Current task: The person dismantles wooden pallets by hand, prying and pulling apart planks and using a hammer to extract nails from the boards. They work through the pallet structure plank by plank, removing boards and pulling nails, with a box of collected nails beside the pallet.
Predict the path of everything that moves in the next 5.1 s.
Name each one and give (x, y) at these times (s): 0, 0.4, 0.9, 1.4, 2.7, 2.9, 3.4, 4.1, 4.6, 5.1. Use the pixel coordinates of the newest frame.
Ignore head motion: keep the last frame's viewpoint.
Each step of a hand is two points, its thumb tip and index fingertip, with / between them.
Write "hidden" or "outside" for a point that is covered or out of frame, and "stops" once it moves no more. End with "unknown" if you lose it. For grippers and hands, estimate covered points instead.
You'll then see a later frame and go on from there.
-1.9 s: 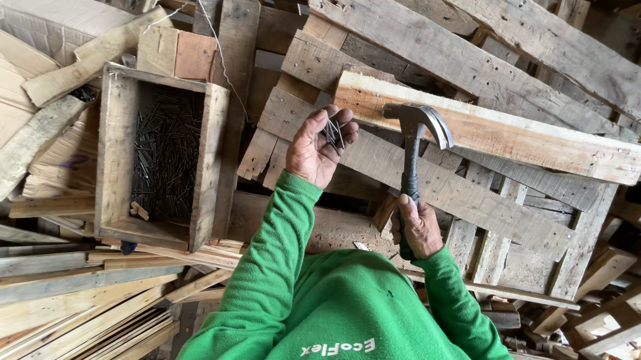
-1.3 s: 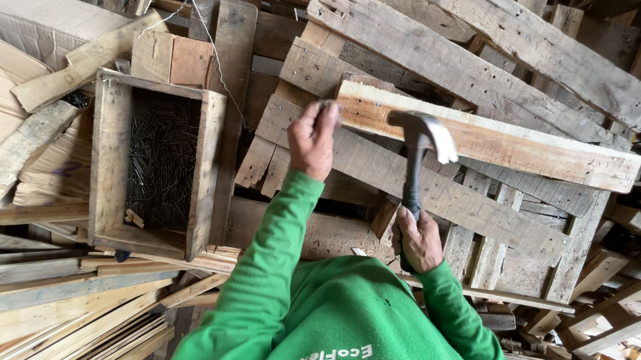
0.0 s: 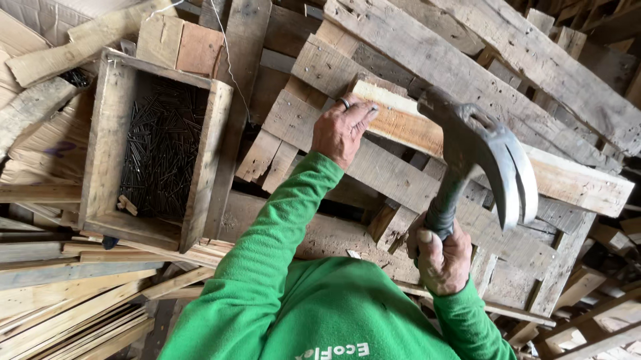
claw hammer with dark grip: (456, 180) (457, 176) (532, 223) (456, 176) (431, 164) (422, 148) (589, 176) (450, 77) (423, 93) (408, 106)
single steel nail: (374, 109) (373, 113) (376, 108) (356, 59) (356, 59) (356, 59) (356, 59) hidden hidden hidden
left hand: (373, 114)/(372, 106) (373, 118)/(372, 110) (375, 115)/(377, 106) (309, 73)/(311, 88) (339, 86)/(354, 38) (333, 69)/(333, 22) (328, 89)/(350, 25) (335, 80)/(361, 5) (326, 78)/(353, 26) (337, 79)/(365, 3)
right hand: (422, 225)/(416, 221) (430, 207)/(421, 209) (435, 235)/(429, 224) (440, 225)/(431, 234) (422, 210)/(417, 222) (412, 195)/(411, 204) (522, 136)/(503, 126) (472, 123)/(455, 131) (451, 118)/(437, 134) (442, 123)/(429, 135)

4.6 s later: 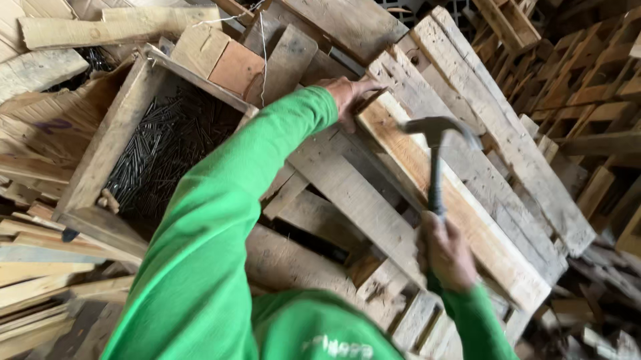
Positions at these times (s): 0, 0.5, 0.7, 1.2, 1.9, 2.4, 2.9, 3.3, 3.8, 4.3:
claw hammer with dark grip: (436, 175) (419, 181) (438, 174) (484, 156) (384, 275) (473, 293) (572, 273) (578, 243) (585, 205) (548, 264)
left hand: (344, 129)/(379, 92) (355, 133)/(396, 79) (351, 130)/(390, 79) (354, 133)/(396, 78) (300, 79)/(306, 91) (456, 157)/(445, 156) (447, 162)/(433, 165) (444, 165)/(435, 166) (445, 152)/(434, 150) (454, 155)/(443, 146)
right hand: (456, 205)/(439, 212) (446, 205)/(431, 210) (571, 226)/(534, 220) (467, 213)/(449, 219) (379, 322)/(373, 318) (469, 344)/(455, 331) (558, 260)/(530, 262) (620, 235)/(598, 241) (574, 233)/(555, 246) (533, 298)/(509, 312)

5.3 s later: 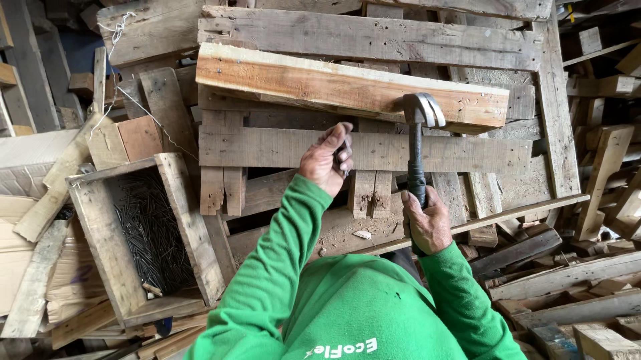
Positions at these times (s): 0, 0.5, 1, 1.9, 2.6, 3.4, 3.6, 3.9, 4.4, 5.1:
claw hammer with dark grip: (416, 160) (405, 167) (412, 170) (525, 190) (465, 131) (466, 142) (409, 147) (424, 135) (412, 139) (417, 115)
handful of nails: (340, 155) (349, 99) hidden hidden hidden hidden (318, 102) (331, 117) (316, 82) hidden
single steel nail: hidden (364, 97) (373, 88) (384, 97) (384, 97) hidden hidden hidden hidden hidden
single steel nail: hidden hidden hidden hidden hidden hidden hidden (327, 101) (336, 66) (357, 75)
left hand: (337, 130)/(345, 132) (360, 94)/(361, 89) (380, 92)/(379, 85) (330, 45)/(334, 38) (334, 38)/(331, 31) (322, 38)/(321, 25) (305, 72)/(313, 76) (317, 94)/(326, 100) (342, 73)/(339, 67) (357, 78)/(356, 71)
right hand: (407, 194)/(409, 200) (395, 198)/(394, 201) (402, 202)/(400, 206) (465, 180)/(447, 179) (466, 179)/(453, 190) (439, 175)/(432, 185) (410, 179)/(409, 195) (419, 172)/(417, 188) (414, 172)/(414, 185) (429, 150)/(427, 169)

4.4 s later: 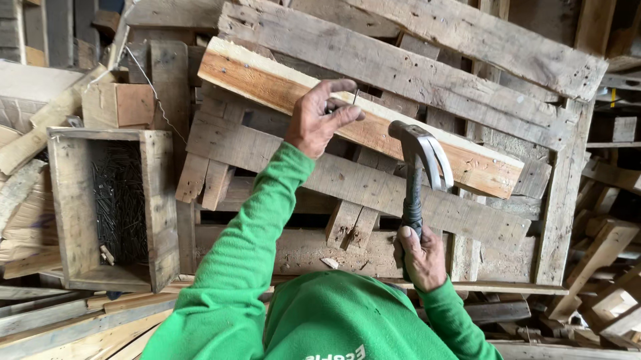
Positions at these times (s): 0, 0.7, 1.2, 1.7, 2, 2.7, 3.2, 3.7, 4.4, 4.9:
claw hammer with dark grip: (414, 190) (418, 174) (426, 165) (420, 163) (412, 170) (397, 181) (399, 255) (362, 269) (148, 240) (143, 250)
handful of nails: (329, 108) hidden hidden hidden hidden hidden hidden (277, 242) hidden hidden
single steel nail: (355, 98) (376, 111) hidden hidden hidden hidden hidden hidden hidden hidden
left hand: (358, 108)/(358, 99) (375, 114)/(376, 106) (330, 25)/(332, 17) (332, 24)/(330, 16) (341, 26)/(341, 18) (335, 20)/(338, 19) (332, 25)/(327, 42) (270, 219)/(279, 227) (94, 217)/(100, 231) (284, 191)/(279, 176)
right hand: (405, 226)/(401, 237) (424, 214)/(417, 230) (427, 198)/(419, 220) (423, 187)/(411, 210) (557, 242)/(512, 233) (398, 214)/(392, 234) (388, 288)/(391, 293) (374, 304)/(386, 301) (199, 262)/(202, 245) (307, 234)/(309, 230)

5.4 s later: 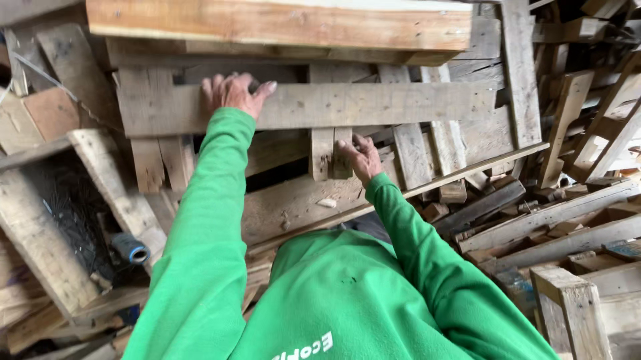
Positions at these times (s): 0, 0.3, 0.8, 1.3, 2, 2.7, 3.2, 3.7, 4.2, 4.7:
wooden pallet with orange beam: (316, 30) (319, 79) (314, 111) (321, 107) (311, 107) (303, 103) (302, 109) (314, 110) (308, 66) (308, 66)
left hand: (278, 86)/(252, 85) (290, 135)/(265, 138) (285, 160)/(262, 165) (341, 198)/(326, 141) (336, 191)/(319, 139) (327, 190)/(308, 143) (332, 209)/(326, 214) (340, 195)/(342, 202) (319, 224)/(311, 216) (71, 242)/(62, 239)
right hand: (334, 137)/(348, 130) (359, 172)/(364, 159) (408, 204)/(400, 195) (370, 210)/(359, 217) (367, 207)/(369, 200) (366, 209)/(357, 193) (369, 197)/(359, 185) (370, 184)/(363, 184) (381, 197)/(376, 180) (120, 200)/(146, 215)

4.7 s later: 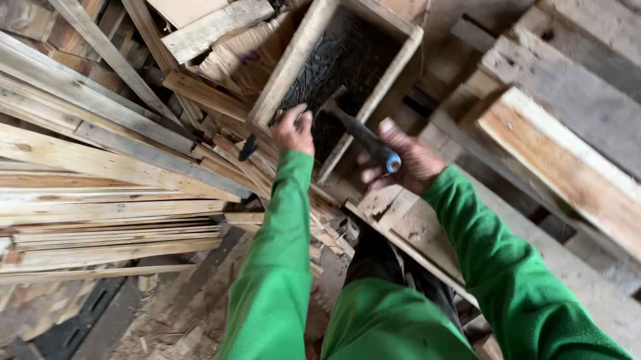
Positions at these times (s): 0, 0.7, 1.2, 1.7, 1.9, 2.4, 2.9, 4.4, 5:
claw hammer with dark grip: (361, 132) (481, 274) (474, 281) (474, 272) (487, 293) outside outside outside outside
handful of nails: hidden (328, 78) (327, 87) (336, 94) (376, 153) (481, 320) (518, 290) (551, 293) (535, 274)
left hand: (312, 102)/(307, 93) (345, 92)/(337, 70) (332, 75)/(337, 69) (331, 63)/(339, 72) (377, 125)/(385, 134) (495, 310)/(497, 313) (537, 305)/(526, 299) (559, 298)/(562, 290) (561, 268)/(554, 268)
right hand: (388, 124)/(369, 144) (461, 302)/(471, 296) (455, 318)/(462, 312) (454, 309)/(461, 305) (451, 330)/(456, 316) outside outside outside outside

